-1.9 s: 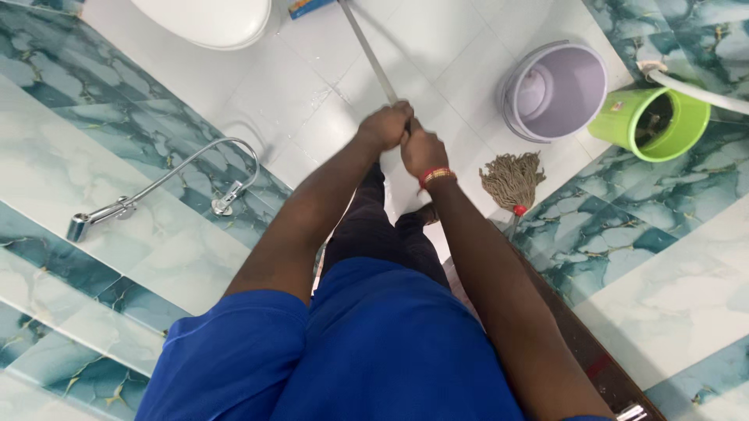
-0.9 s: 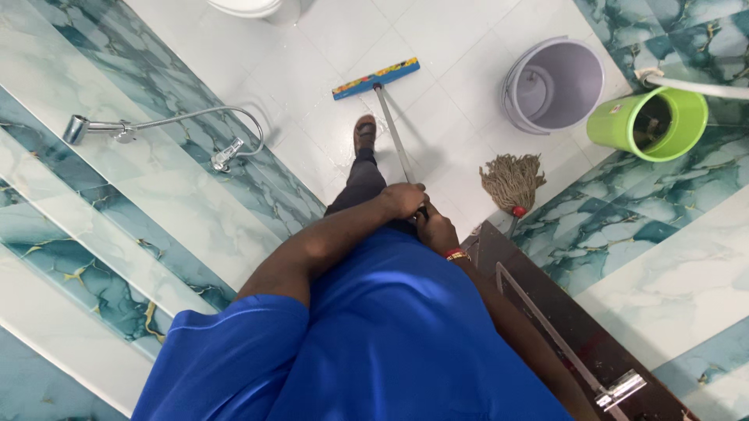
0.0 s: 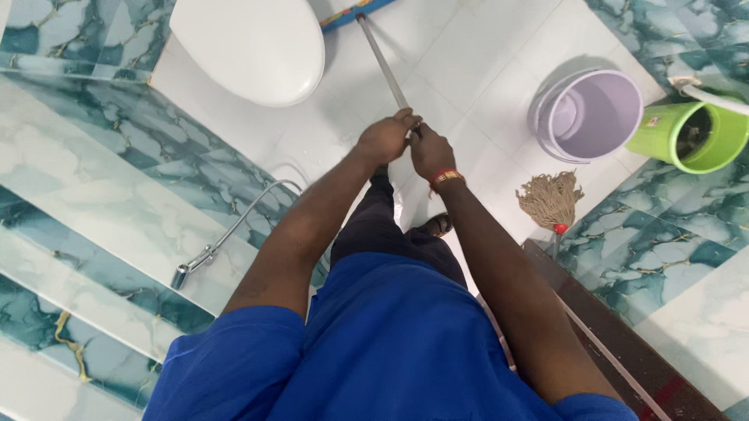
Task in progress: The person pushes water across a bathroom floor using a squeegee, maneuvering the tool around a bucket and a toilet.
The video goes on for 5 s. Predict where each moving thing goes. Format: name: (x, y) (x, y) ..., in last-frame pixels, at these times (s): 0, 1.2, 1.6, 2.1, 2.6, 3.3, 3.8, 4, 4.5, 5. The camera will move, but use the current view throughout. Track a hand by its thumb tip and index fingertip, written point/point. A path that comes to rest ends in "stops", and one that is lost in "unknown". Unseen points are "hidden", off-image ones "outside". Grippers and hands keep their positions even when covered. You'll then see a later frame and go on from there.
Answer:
long-handled blue floor squeegee: (374, 48) (478, 141) (441, 17) (481, 29) (561, 117) (541, 33) outside outside (622, 99) (606, 33)
left hand: (408, 142)/(417, 121) (516, 248)/(516, 233) (473, 126)/(479, 116) (531, 155)/(535, 142) (587, 223)/(590, 213) (559, 157)/(565, 149) (576, 42)/(584, 35) (620, 113)/(628, 106) (637, 216)/(639, 210) (638, 153)/(632, 154)
right hand: (413, 135)/(416, 134) (522, 249)/(523, 238) (478, 125)/(483, 115) (547, 146)/(546, 133) (609, 225)/(604, 214) (584, 155)/(582, 145) (595, 36)/(587, 37) (659, 104)/(653, 94) (668, 216)/(661, 207) (658, 159)/(657, 142)

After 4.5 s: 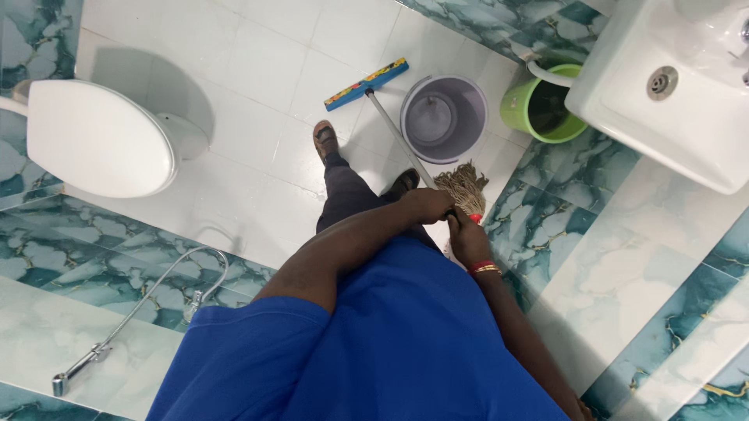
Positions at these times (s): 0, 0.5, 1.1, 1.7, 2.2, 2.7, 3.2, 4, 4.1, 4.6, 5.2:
long-handled blue floor squeegee: (389, 120) (353, 68) outside (304, 91) (278, 87) (157, 11) (150, 41) (207, 98) (197, 91) (60, 6) (132, 55)
left hand: (443, 218)/(447, 211) (425, 162)/(426, 162) (291, 38)/(292, 25) (398, 163)/(396, 147) (377, 151)/(374, 136) (263, 80)/(264, 66) (263, 109)/(263, 88) (300, 159)/(301, 138) (294, 155)/(295, 134) (162, 68)/(167, 55) (231, 135)/(232, 115)
right hand: (451, 217)/(452, 208) (426, 169)/(429, 152) (283, 25)/(289, 20) (390, 162)/(395, 152) (367, 147)/(370, 139) (242, 76)/(253, 74) (232, 94)/(239, 87) (289, 153)/(297, 146) (281, 149)/(289, 141) (142, 70)/(156, 68) (214, 124)/(223, 119)

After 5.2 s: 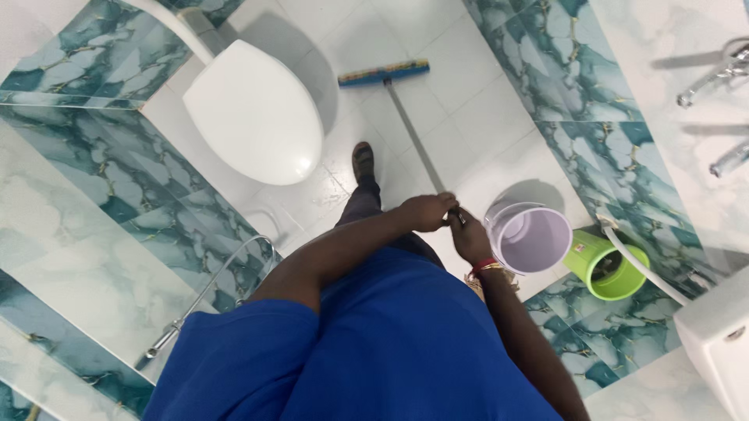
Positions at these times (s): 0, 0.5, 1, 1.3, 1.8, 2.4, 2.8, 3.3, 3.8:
long-handled blue floor squeegee: (405, 118) (424, 154) (413, 38) outside (417, 62) (472, 129) (461, 76) outside (479, 34)
left hand: (450, 224)/(455, 206) (461, 247)/(463, 236) (445, 147)/(450, 141) (435, 43)/(436, 41) (463, 177)/(466, 168) (500, 238)/(502, 225) (500, 194)/(503, 185) (460, 24)/(465, 17) (529, 141)/(534, 127)
right hand: (451, 215)/(451, 209) (463, 245)/(463, 237) (449, 147)/(452, 138) (435, 41)/(433, 43) (470, 165)/(468, 164) (510, 233)/(509, 222) (509, 189)/(510, 179) (466, 17)/(466, 16) (544, 126)/(539, 122)

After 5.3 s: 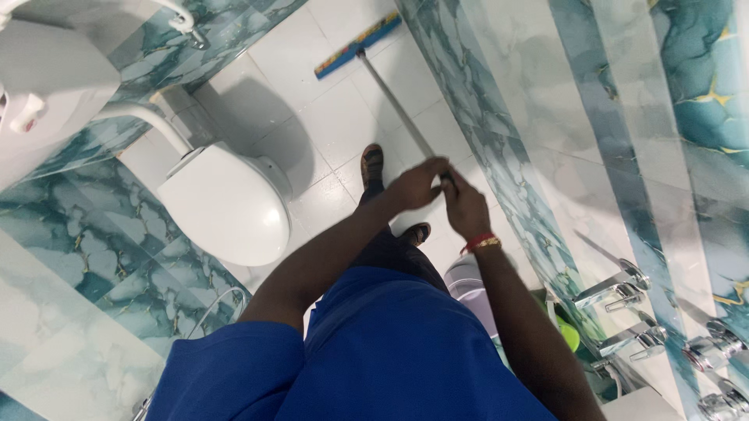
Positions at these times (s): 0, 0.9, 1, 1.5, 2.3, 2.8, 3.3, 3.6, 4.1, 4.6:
long-handled blue floor squeegee: (383, 85) (424, 142) (433, 172) (473, 308) (485, 317) (516, 381) (505, 360) (506, 317) (494, 297) (465, 255)
left hand: (441, 188)/(449, 163) (456, 219)/(464, 207) (456, 245)/(465, 235) (469, 373)/(477, 368) (461, 383)/(465, 379) outside outside (492, 389)/(490, 380) (473, 364)/(481, 362) (470, 324)/(470, 317)
right hand: (444, 182)/(444, 167) (464, 219)/(461, 211) (466, 245)/(462, 238) (490, 388)/(476, 377) (473, 397)/(471, 394) outside outside (502, 414)/(503, 403) (482, 380)/(482, 376) (474, 348)/(479, 339)

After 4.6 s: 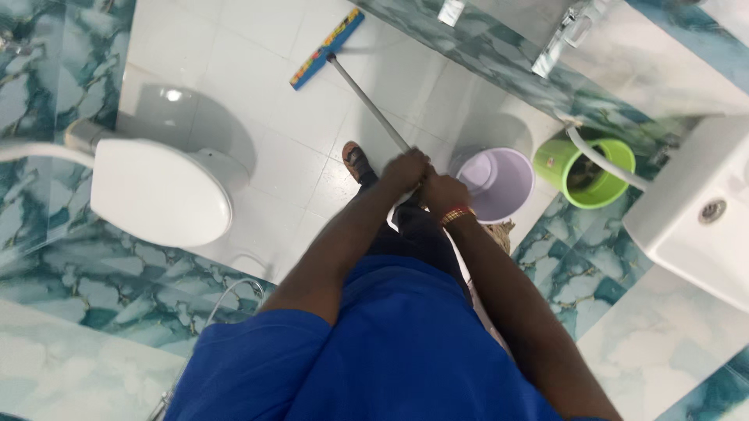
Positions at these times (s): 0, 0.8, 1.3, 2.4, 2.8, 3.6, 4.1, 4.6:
long-handled blue floor squeegee: (356, 87) (365, 93) (263, 28) outside outside (169, 86) (212, 148) (184, 109)
left hand: (425, 170)/(425, 165) (453, 164)/(453, 156) (371, 102)/(371, 86) (258, 74)/(266, 87) (218, 6)/(225, 16) (241, 133)/(250, 133) (280, 228)/(275, 225) (259, 212)/(244, 207)
right hand: (425, 185)/(430, 174) (456, 169)/(457, 162) (358, 100)/(365, 93) (240, 72)/(255, 83) (209, 9)/(224, 17) (241, 129)/(264, 139) (277, 217)/(290, 216) (256, 201)/(272, 200)

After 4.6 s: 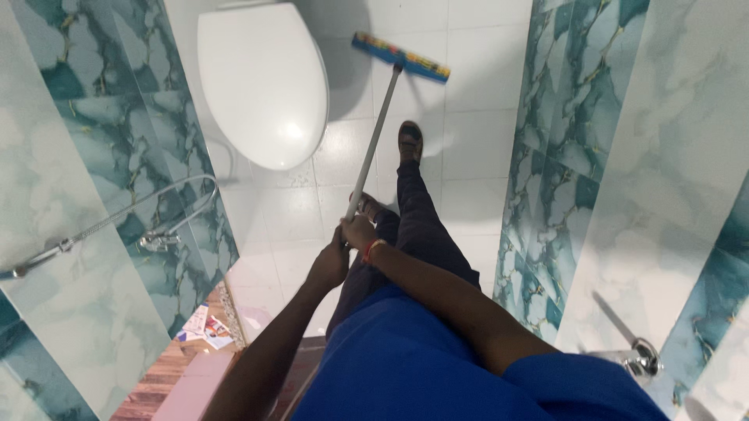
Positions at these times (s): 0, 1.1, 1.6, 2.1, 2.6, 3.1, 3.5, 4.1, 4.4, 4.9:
long-handled blue floor squeegee: (385, 108) (349, 169) (361, 161) (455, 56) (437, 110) (378, 200) (328, 285) (296, 334) (281, 308) (207, 246)
left hand: (347, 249)/(336, 225) (311, 273)/(307, 251) (319, 282)/(309, 255) (427, 154)/(416, 137) (406, 240)/(396, 205) (321, 278)/(328, 261) (341, 313)/(350, 294) (342, 373)/(351, 364) (325, 354)/(330, 347) (270, 306)/(274, 294)
right hand: (340, 216)/(348, 225) (312, 237)/(310, 246) (312, 247)/(315, 255) (417, 129)/(419, 136) (402, 192)/(396, 200) (360, 260)/(360, 261) (340, 354)/(346, 346) (327, 416)/(330, 401) (317, 391)/(321, 372) (252, 336)/(258, 316)

